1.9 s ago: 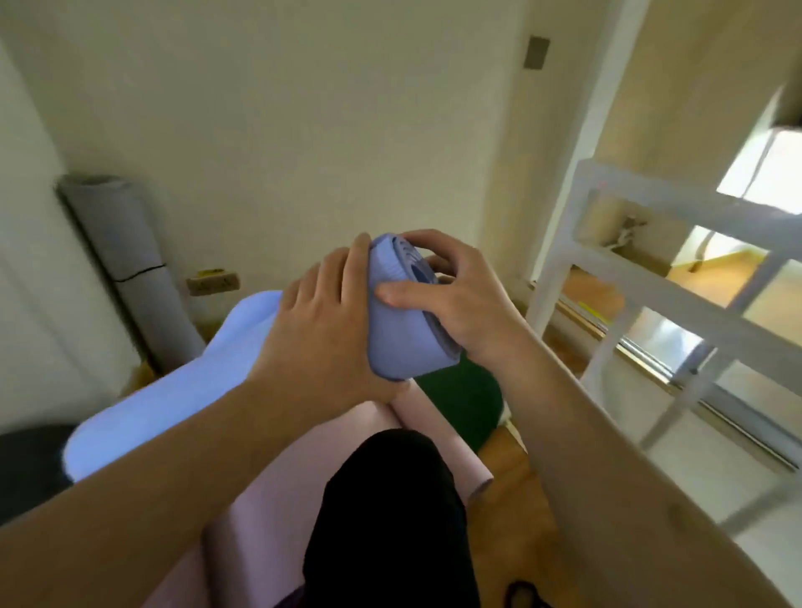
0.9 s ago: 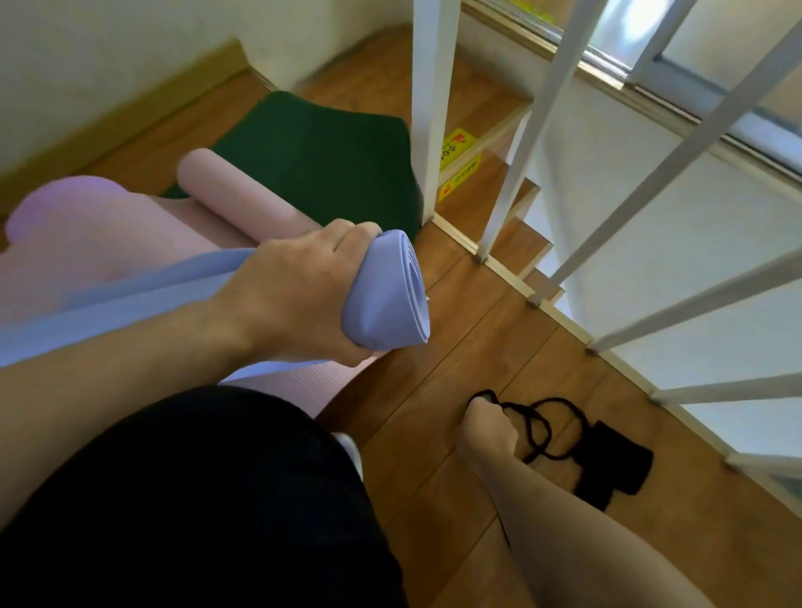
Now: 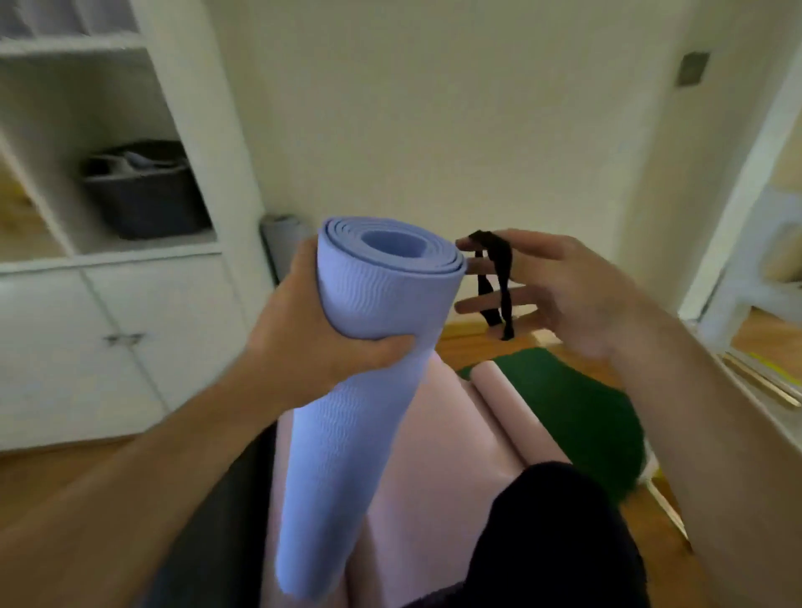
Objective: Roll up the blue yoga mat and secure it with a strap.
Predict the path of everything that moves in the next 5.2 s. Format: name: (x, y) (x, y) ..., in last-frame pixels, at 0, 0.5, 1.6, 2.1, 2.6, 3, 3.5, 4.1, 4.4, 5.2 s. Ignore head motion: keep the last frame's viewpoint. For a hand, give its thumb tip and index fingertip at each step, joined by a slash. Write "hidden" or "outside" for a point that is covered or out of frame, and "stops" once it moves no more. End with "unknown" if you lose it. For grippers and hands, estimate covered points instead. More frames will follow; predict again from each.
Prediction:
blue yoga mat: (355, 420) outside outside outside outside outside outside outside (298, 592) (308, 530)
black elastic loop strap: (497, 282) outside (62, 571) outside outside outside outside outside outside (277, 560)
left hand: (409, 346)/(361, 241) (264, 556)/(179, 465) (208, 512)/(193, 539) (153, 539)/(176, 568) (152, 570)/(201, 534) (181, 550)/(205, 521) (203, 533)/(220, 527) (233, 587)/(236, 590) (243, 596)/(250, 602) (257, 540)/(271, 535)
right hand: (482, 254)/(463, 244) (217, 529)/(180, 477) outside/(196, 513) outside/(208, 485) outside/(224, 498) outside/(206, 541) (263, 474)/(262, 519) (344, 570)/(329, 567) (341, 585)/(332, 572) (302, 574)/(322, 482)

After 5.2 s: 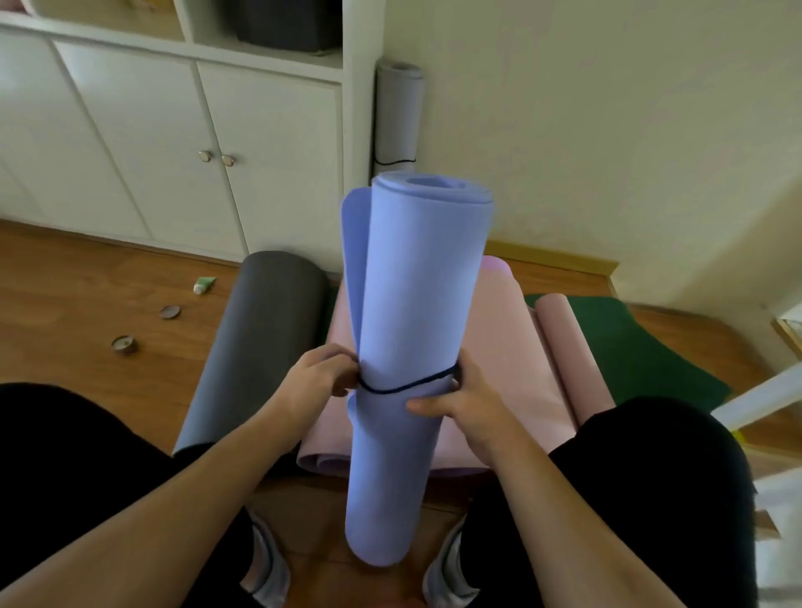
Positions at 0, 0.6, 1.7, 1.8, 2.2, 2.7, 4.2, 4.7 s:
blue yoga mat: (403, 376) (448, 342) (441, 341) (440, 340) (404, 320) (428, 303) (486, 67) (451, 149)
black elastic loop strap: (403, 386) (456, 339) (485, 282) (483, 281) (419, 292) (439, 276) (465, 133) (441, 187)
left hand: (353, 370)/(365, 370) (344, 399)/(338, 405) (427, 399)/(393, 333) (426, 395)/(392, 333) (414, 375)/(382, 330) (412, 366)/(394, 344) (483, 89)/(454, 34) (447, 158)/(430, 133)
right hand: (402, 409)/(421, 340) (465, 360)/(461, 322) (502, 295)/(510, 291) (505, 295)/(512, 299) (435, 331)/(436, 307) (485, 299)/(484, 282) (472, 89)/(521, 61) (442, 162)/(470, 135)

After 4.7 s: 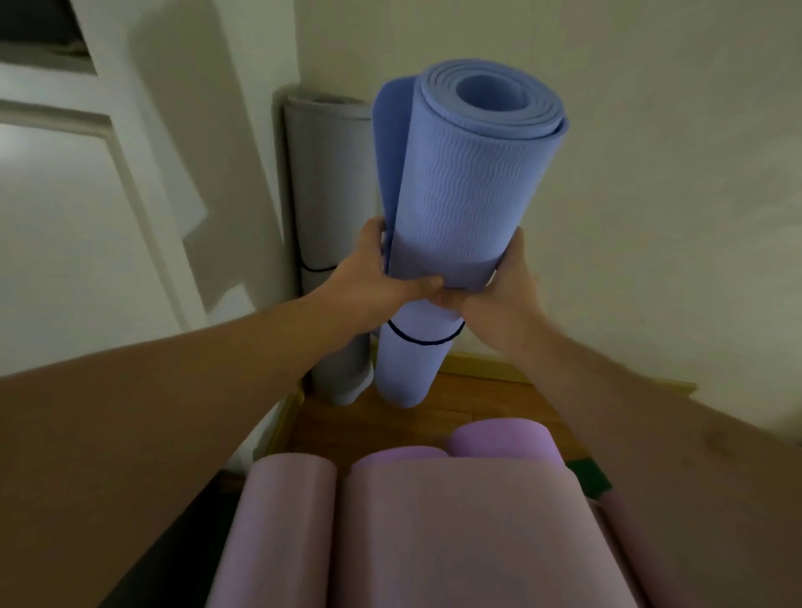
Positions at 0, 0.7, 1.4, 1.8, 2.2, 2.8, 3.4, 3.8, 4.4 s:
blue yoga mat: (441, 257) (420, 273) (425, 275) (434, 277) (428, 278) (447, 287) (363, 291) (325, 271) (323, 287)
black elastic loop strap: (424, 342) (424, 321) (426, 333) (431, 332) (421, 330) (441, 353) (364, 361) (323, 359) (338, 356)
left hand: (436, 280)/(393, 221) (416, 300)/(403, 252) (420, 312)/(410, 263) (416, 314)/(405, 262) (397, 339)/(396, 294) (386, 287)/(361, 230) (346, 256)/(289, 205) (320, 260)/(270, 221) (300, 308)/(270, 266)
right hand: (423, 290)/(484, 226) (442, 288)/(462, 265) (439, 296)/(480, 265) (468, 300)/(500, 256) (477, 313)/(509, 254) (416, 159)/(466, 124) (389, 180)/(364, 140) (306, 146)/(311, 112) (346, 215)/(329, 107)

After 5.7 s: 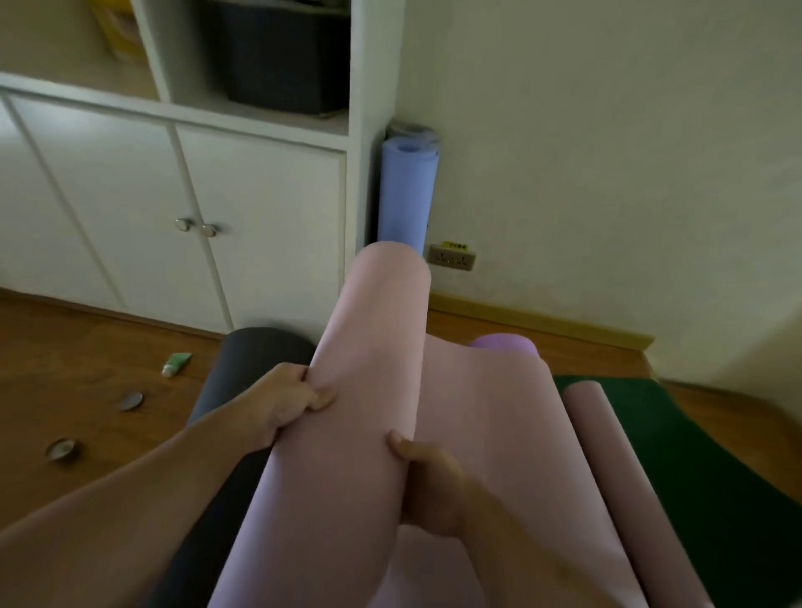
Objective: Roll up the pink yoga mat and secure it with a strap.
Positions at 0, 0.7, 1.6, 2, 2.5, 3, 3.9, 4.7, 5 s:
pink yoga mat: (407, 420) (489, 408) (500, 507) (509, 529) (506, 498) (526, 477) (421, 461) (367, 503) (357, 511)
left hand: (330, 401)/(334, 394) (413, 299)/(456, 199) (463, 541)/(502, 454) (498, 485)/(496, 461) (569, 461)/(565, 447) (575, 435)/(567, 425) (351, 482)/(389, 456) (356, 510)/(344, 441) (316, 497)/(288, 479)
right hand: (375, 441)/(368, 456) (590, 398)/(539, 309) outside/(576, 487) (571, 555)/(577, 534) (661, 588)/(692, 559) (725, 522)/(709, 487) (468, 522)/(464, 423) (383, 507)/(403, 452) (414, 523)/(418, 474)

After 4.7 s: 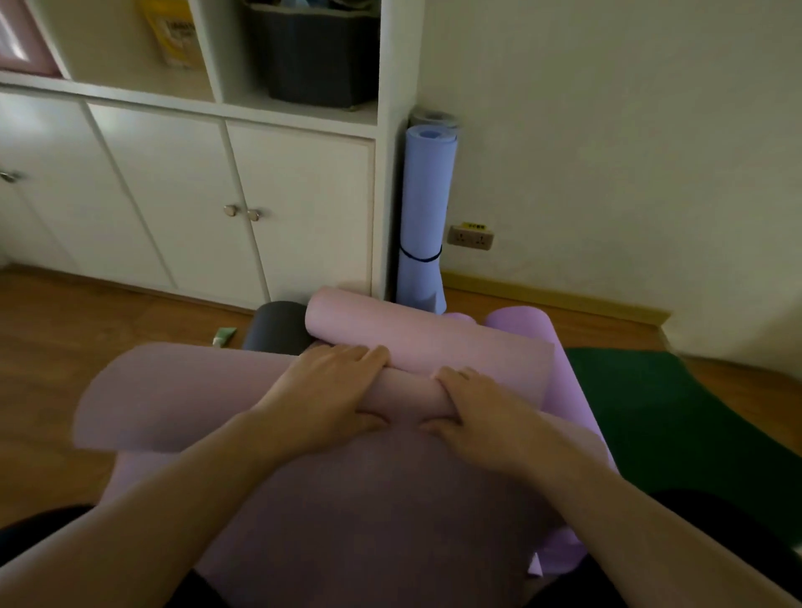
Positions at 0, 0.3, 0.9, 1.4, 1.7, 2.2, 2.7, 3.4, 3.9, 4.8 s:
pink yoga mat: (401, 432) (394, 441) (378, 445) (377, 442) (371, 448) (372, 464) (364, 477) (363, 481) stops
left hand: (397, 418)/(385, 369) (367, 404)/(343, 395) (347, 425)/(313, 393) (346, 401)/(318, 397) (346, 413)/(315, 403) (346, 441)/(319, 420) (337, 482)/(311, 457) (337, 460)/(319, 452) (331, 511)/(316, 473) (341, 498)/(335, 460)
right hand: (418, 419)/(432, 381) (442, 436)/(445, 397) (428, 465)/(446, 424) (422, 418)/(440, 428) (414, 426)/(435, 424) (400, 463)/(430, 456) (386, 501)/(421, 474) (394, 486)/(404, 481) (368, 522)/(407, 497) (373, 518)/(407, 486)

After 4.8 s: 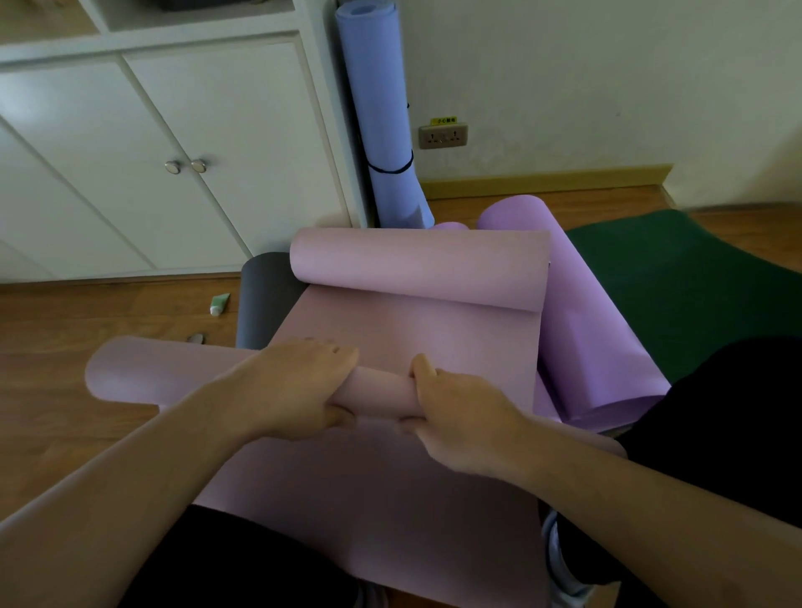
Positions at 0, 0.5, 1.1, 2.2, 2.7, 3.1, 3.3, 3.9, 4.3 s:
left hand: (358, 414)/(342, 382) (361, 386)/(353, 366) (367, 397)/(354, 363) (372, 408)/(365, 369) (374, 412)/(351, 380) (348, 444)/(342, 381) (361, 421)/(349, 375) (361, 440)/(356, 391) (361, 429)/(351, 383)
right hand: (394, 425)/(421, 389) (396, 407)/(414, 370) (393, 415)/(419, 381) (393, 414)/(415, 379) (405, 403)/(416, 380) (395, 441)/(415, 390) (399, 432)/(421, 382) (409, 422)/(415, 390) (402, 442)/(420, 390)

